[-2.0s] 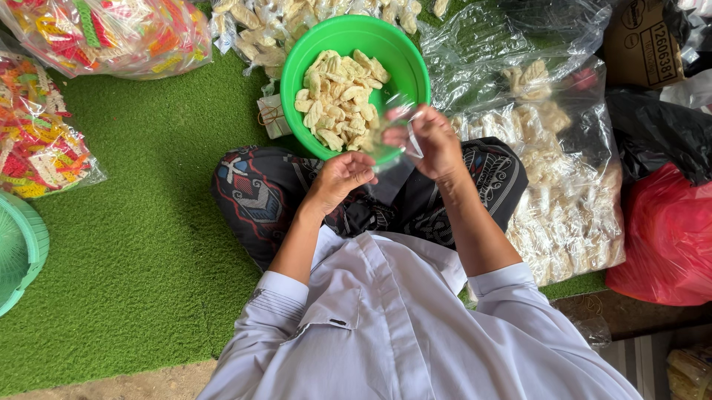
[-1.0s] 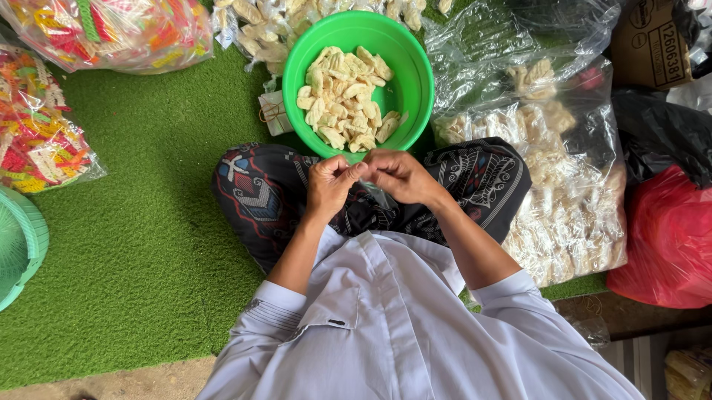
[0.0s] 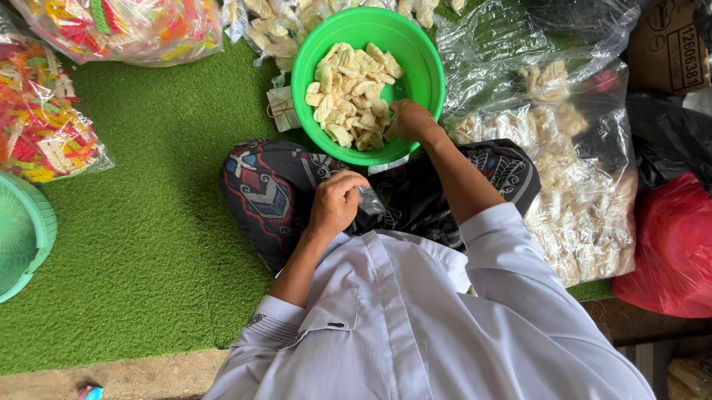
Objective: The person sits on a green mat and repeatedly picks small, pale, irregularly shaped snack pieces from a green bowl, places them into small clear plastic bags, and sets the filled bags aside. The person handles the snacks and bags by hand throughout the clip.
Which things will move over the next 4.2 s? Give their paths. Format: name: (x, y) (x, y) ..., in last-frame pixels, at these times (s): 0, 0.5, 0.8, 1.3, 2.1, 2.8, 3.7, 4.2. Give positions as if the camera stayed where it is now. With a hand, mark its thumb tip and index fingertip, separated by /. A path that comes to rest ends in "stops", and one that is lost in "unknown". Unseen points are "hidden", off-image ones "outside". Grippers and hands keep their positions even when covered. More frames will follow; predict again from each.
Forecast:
small clear plastic bag: (368, 200) (375, 194) (375, 197) (372, 189) (381, 148) (386, 138) (406, 180) (388, 170)
pale snack pieces: hidden hidden hidden (383, 104) (383, 146) (379, 150) (407, 182) (389, 172)
left hand: (354, 185)/(365, 181) (362, 179)/(361, 175) (364, 182)/(361, 178) (353, 183)/(362, 179) (379, 143)/(377, 117) (377, 143)/(379, 135) (398, 186)/(398, 179) (383, 165)/(383, 161)
right hand: (396, 119)/(390, 106) (389, 127)/(382, 111) (377, 110)/(389, 101) (380, 107)/(384, 103) (397, 160)/(378, 142) (399, 129)/(401, 103) (392, 167)/(383, 158) (384, 150)/(380, 153)

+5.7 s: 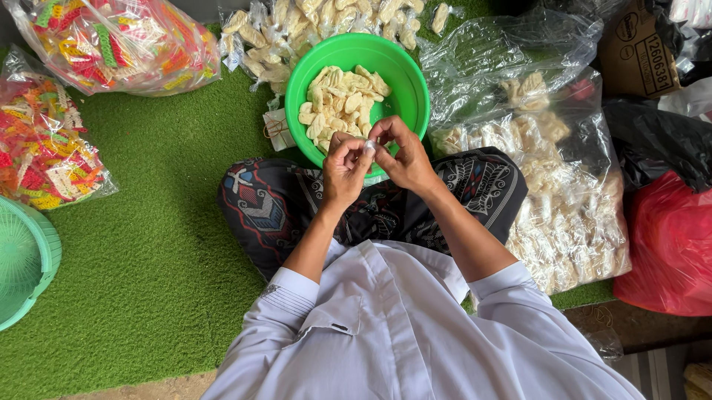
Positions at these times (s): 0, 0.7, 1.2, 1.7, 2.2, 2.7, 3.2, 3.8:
small clear plastic bag: (366, 151) (366, 154) (387, 182) (400, 159) hidden hidden hidden hidden
small clear plastic bag: hidden hidden hidden hidden hidden (392, 190) (375, 168) (384, 161)
pale snack pieces: hidden hidden (387, 190) (404, 165) hidden hidden hidden hidden
left hand: (371, 151)/(369, 150) (367, 143)/(360, 135) (379, 169)/(383, 173) (399, 184)/(395, 174) (393, 182)/(381, 163) (388, 197)/(387, 184) (357, 151)/(356, 163) (372, 176)/(370, 174)
right hand: (370, 150)/(376, 136) (369, 152)/(376, 142) (391, 157)/(378, 144) (409, 143)/(404, 138) (417, 104)/(414, 93) (395, 152)/(391, 138) (381, 151)/(388, 161) (399, 131)/(405, 151)

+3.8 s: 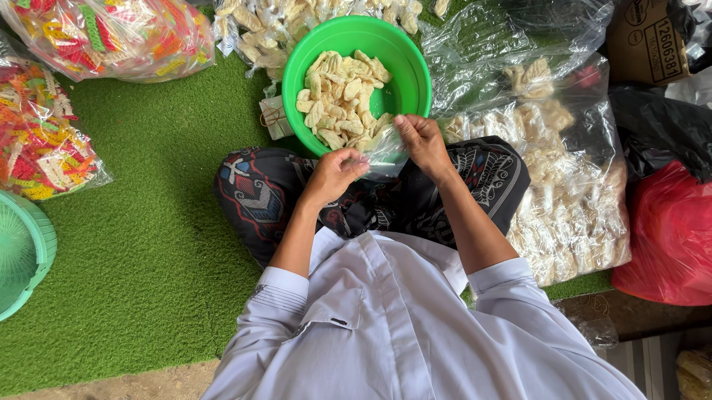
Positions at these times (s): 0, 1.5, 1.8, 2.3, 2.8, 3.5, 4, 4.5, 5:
small clear plastic bag: (382, 150) (350, 179) (368, 176) (364, 187) (362, 161) (361, 160) (358, 139) (368, 137) (366, 138)
pale snack pieces: hidden hidden hidden hidden hidden (359, 101) (358, 140) (361, 164) (368, 143)
left hand: (370, 165)/(367, 163) (346, 135)/(346, 134) (366, 162)/(366, 163) (361, 178)/(349, 190) (340, 170)/(345, 162) (339, 150)/(345, 145) (358, 137)/(359, 116) (378, 146)/(386, 136) (362, 143)/(357, 142)
right hand: (398, 119)/(403, 140) (379, 192)/(361, 178) (374, 177)/(371, 151) (381, 182)/(379, 181) (374, 102)/(381, 79) (365, 96)/(364, 91) (381, 149)/(360, 139) (379, 118)/(371, 126) (374, 131)/(371, 131)

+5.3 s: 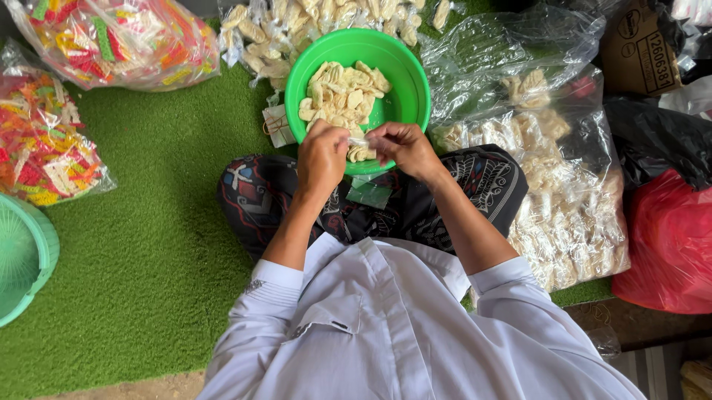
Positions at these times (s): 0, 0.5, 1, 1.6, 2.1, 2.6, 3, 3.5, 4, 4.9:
small clear plastic bag: (358, 147) (392, 197) (363, 162) (357, 147) (366, 151) (368, 156) (387, 172) hidden hidden hidden
small clear plastic bag: (369, 192) (369, 192) (369, 192) (369, 192) (369, 192) (369, 192) (371, 181) (374, 168) (376, 154) (372, 145)
pale snack pieces: (359, 153) (394, 201) (364, 167) hidden hidden hidden (387, 178) hidden hidden hidden
left hand: (347, 139)/(347, 133) (386, 188)/(390, 179) (352, 141)/(355, 141) (358, 137)/(360, 128) (373, 146)/(375, 149) (363, 143)/(375, 143) (379, 181)/(375, 185) (375, 188)/(375, 188) (371, 145)/(369, 153) (346, 140)/(345, 133)
right hand: (373, 140)/(369, 142) (384, 165)/(374, 162) (370, 144)/(363, 136) (362, 147)/(365, 127) (371, 149)/(379, 142) (371, 156)/(372, 152) (397, 144)/(393, 141) (409, 92)/(406, 87) (384, 154)/(372, 133) (404, 129)/(401, 116)

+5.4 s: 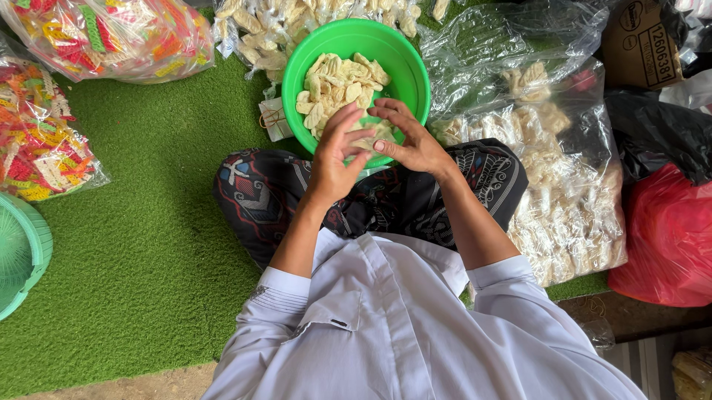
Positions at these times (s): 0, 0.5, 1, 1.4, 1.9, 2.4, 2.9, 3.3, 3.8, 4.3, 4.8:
small clear plastic bag: (368, 138) (364, 142) (372, 169) (363, 178) (364, 189) (359, 182) (355, 179) (368, 170) (363, 166) (360, 157) (379, 146)
pale snack pieces: hidden hidden hidden hidden hidden (372, 134) (372, 142) (364, 156) (362, 160) (354, 166) (352, 146)
left hand: (368, 154)/(360, 111) (370, 158)/(350, 113) (365, 157)/(361, 157) (357, 165)/(346, 183) (347, 188)/(350, 183) (347, 180)/(350, 174) (336, 169)/(343, 169) (358, 166)/(356, 154) (367, 166)/(365, 152) (373, 176)/(359, 113) (383, 167)/(374, 175)
right hand: (378, 147)/(372, 114) (374, 149)/(374, 145) (370, 159)/(369, 159) (378, 174)/(375, 173) (387, 133)/(383, 128) (381, 145)/(382, 141) (375, 142)/(376, 139) (374, 154)/(373, 144) (367, 158)/(365, 151) (371, 166)/(363, 164) (370, 156)/(364, 115)

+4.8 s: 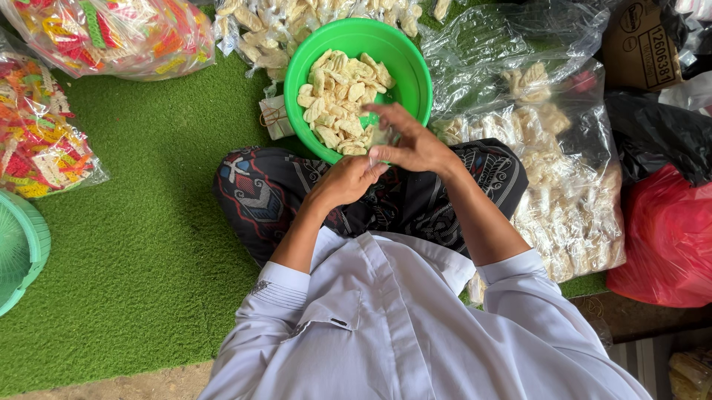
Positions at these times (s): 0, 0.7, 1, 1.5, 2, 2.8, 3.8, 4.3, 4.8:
small clear plastic bag: (380, 144) (366, 153) (349, 112) (412, 181) (376, 162) (360, 138) (367, 145) (365, 146) (380, 157)
pale snack pieces: (353, 145) (351, 117) (349, 104) (415, 184) (379, 167) hidden hidden hidden (380, 164)
left hand: (384, 166)/(375, 174) (362, 158)/(360, 156) (348, 134)/(347, 128) (391, 197)/(391, 190) (366, 142)/(364, 139) (361, 128)/(361, 122) (372, 149)/(372, 145) (361, 136)/(359, 130) (371, 173)/(366, 162)
right hand: (372, 154)/(366, 113) (372, 147)/(369, 145) (366, 149)/(358, 145) (390, 188)/(386, 186) (370, 142)/(368, 140) (366, 144)/(366, 117) (372, 146)/(379, 138) (367, 153)/(372, 145) (394, 135)/(390, 131)

